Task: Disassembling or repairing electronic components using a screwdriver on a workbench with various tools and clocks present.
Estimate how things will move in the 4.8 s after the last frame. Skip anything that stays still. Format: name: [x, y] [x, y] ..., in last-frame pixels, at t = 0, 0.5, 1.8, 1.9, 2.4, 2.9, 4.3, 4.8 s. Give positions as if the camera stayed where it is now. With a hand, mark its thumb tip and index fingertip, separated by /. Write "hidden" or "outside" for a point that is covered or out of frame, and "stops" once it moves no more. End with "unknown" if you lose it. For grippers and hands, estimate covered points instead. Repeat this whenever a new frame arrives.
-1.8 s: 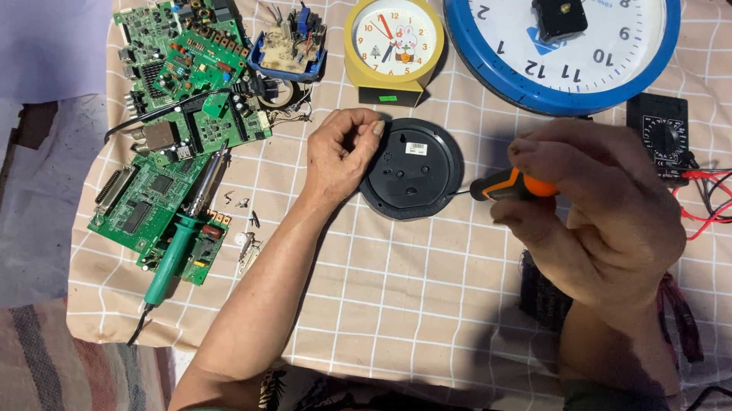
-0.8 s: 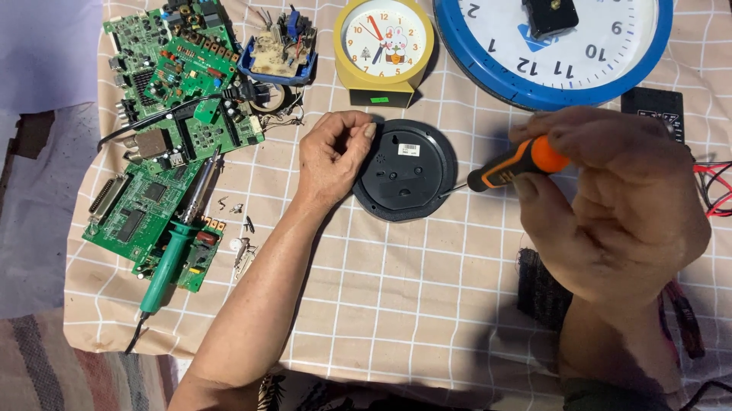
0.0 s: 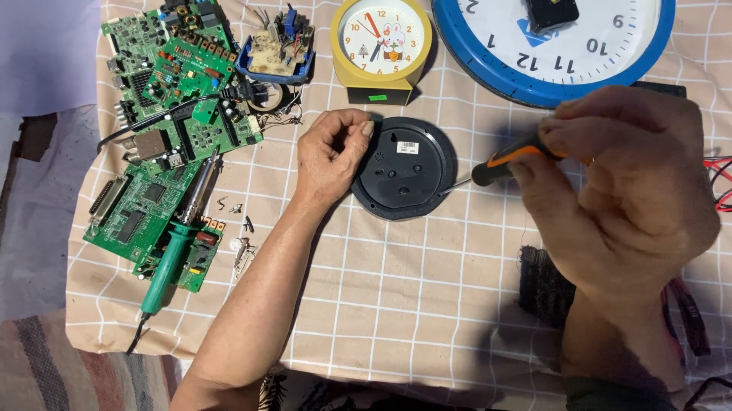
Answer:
right hand: [514, 150]/[565, 136] [519, 159]/[559, 135] [508, 151]/[564, 133] [521, 157]/[575, 126] [527, 162]/[568, 126] [523, 164]/[558, 131] [489, 166]/[547, 133] [495, 153]/[534, 121]

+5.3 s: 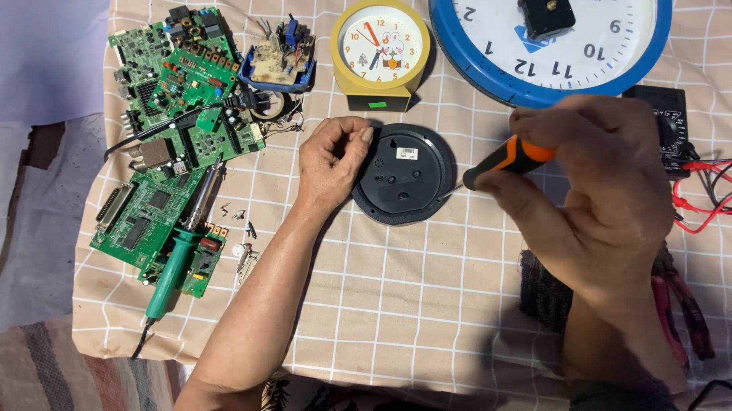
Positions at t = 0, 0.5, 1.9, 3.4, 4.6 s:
orange and black screwdriver: [492, 168] [496, 164] [509, 156] [488, 174] [494, 177]
right hand: [485, 165]/[523, 134] [499, 160]/[555, 131] [531, 166]/[607, 130] [497, 178]/[539, 159] [494, 181]/[549, 154]

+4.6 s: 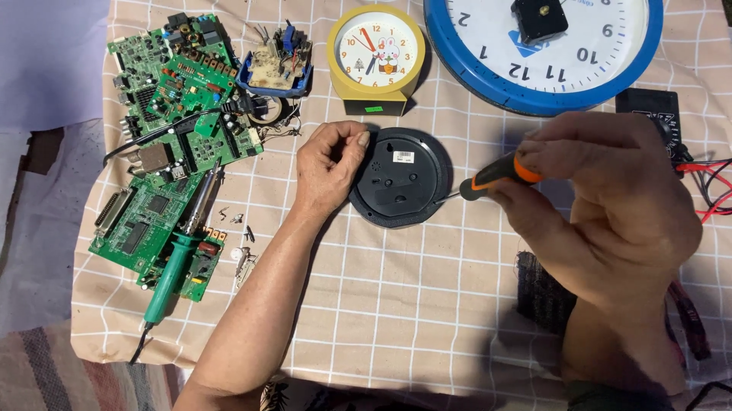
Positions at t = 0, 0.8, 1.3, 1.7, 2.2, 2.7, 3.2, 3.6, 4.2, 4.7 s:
orange and black screwdriver: [488, 180] [478, 179] [483, 177] [486, 178] [483, 174] [488, 175] [482, 171] [484, 172] [472, 170] [478, 169]
left hand: [364, 137]/[365, 133] [363, 138]/[364, 134] [363, 138]/[366, 132] [363, 138]/[364, 134] [363, 138]/[365, 133] [363, 137]/[365, 133] [363, 138]/[365, 134] [334, 122]/[349, 119] [323, 118]/[340, 115] [328, 119]/[341, 116]
right hand: [489, 184]/[542, 158] [495, 186]/[529, 154] [499, 177]/[539, 154] [517, 176]/[553, 146] [499, 182]/[541, 151] [514, 177]/[547, 150] [495, 171]/[531, 146] [498, 176]/[537, 146] [467, 190]/[508, 146] [479, 176]/[521, 140]

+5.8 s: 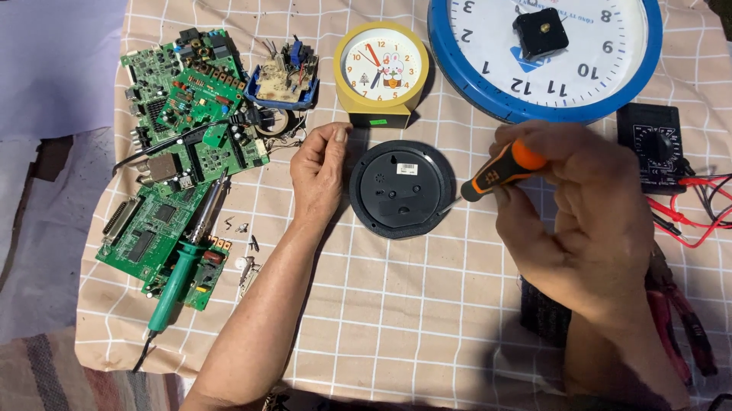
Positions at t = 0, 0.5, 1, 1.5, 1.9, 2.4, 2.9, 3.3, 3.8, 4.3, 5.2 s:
orange and black screwdriver: [488, 179] [490, 182] [482, 185] [501, 180] [519, 176] [550, 166] [535, 111] [522, 117] [521, 123] [559, 63] [434, 105]
tiny metal screw: hidden hidden hidden hidden [439, 214] [404, 200] [372, 156] [369, 165] [320, 137] [286, 226] hidden
left hand: [340, 133]/[348, 128] [340, 133]/[348, 128] [341, 135]/[349, 130] [342, 136]/[349, 129] [342, 135]/[349, 129] [336, 133]/[346, 134] [361, 160]/[360, 139] [379, 168]/[372, 153] [319, 149]/[322, 148] [276, 229]/[273, 223] [472, 401]/[471, 397]
right hand: [500, 195]/[524, 156] [497, 195]/[529, 161] [476, 193]/[501, 163] [499, 188]/[549, 153] [518, 186]/[589, 139] [626, 147]/[661, 107] [611, 90]/[679, 52] [590, 93]/[660, 62] [596, 100]/[660, 70] [718, 14]/[694, 33] [462, 82]/[532, 15]

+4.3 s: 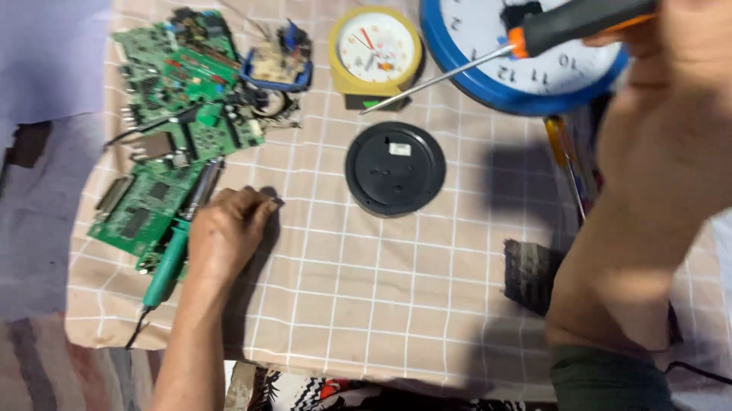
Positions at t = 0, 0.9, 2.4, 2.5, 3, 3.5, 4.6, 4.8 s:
orange and black screwdriver: [542, 34] [430, 67] [388, 80] [383, 78] [382, 76] stops
left hand: [271, 206]/[268, 201] [461, 362]/[460, 360] [341, 140]/[344, 126] stops
right hand: outside/[658, 4] [456, 45]/outside [394, 80]/[407, 39] [388, 85]/[403, 39] [386, 83]/[404, 41] [384, 81]/[397, 39] [400, 74]/[417, 28] [388, 72]/[413, 33]

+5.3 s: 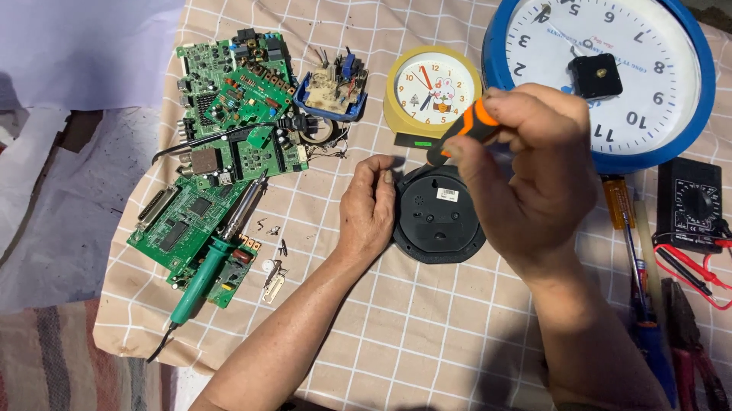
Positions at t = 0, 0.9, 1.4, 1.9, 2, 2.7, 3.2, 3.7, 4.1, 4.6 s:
right hand: [459, 138]/[496, 109] [473, 133]/[514, 105] [469, 133]/[501, 108] [466, 132]/[502, 105] [472, 131]/[508, 99] [455, 141]/[489, 103] [459, 137]/[493, 98] [468, 140]/[505, 92] stops

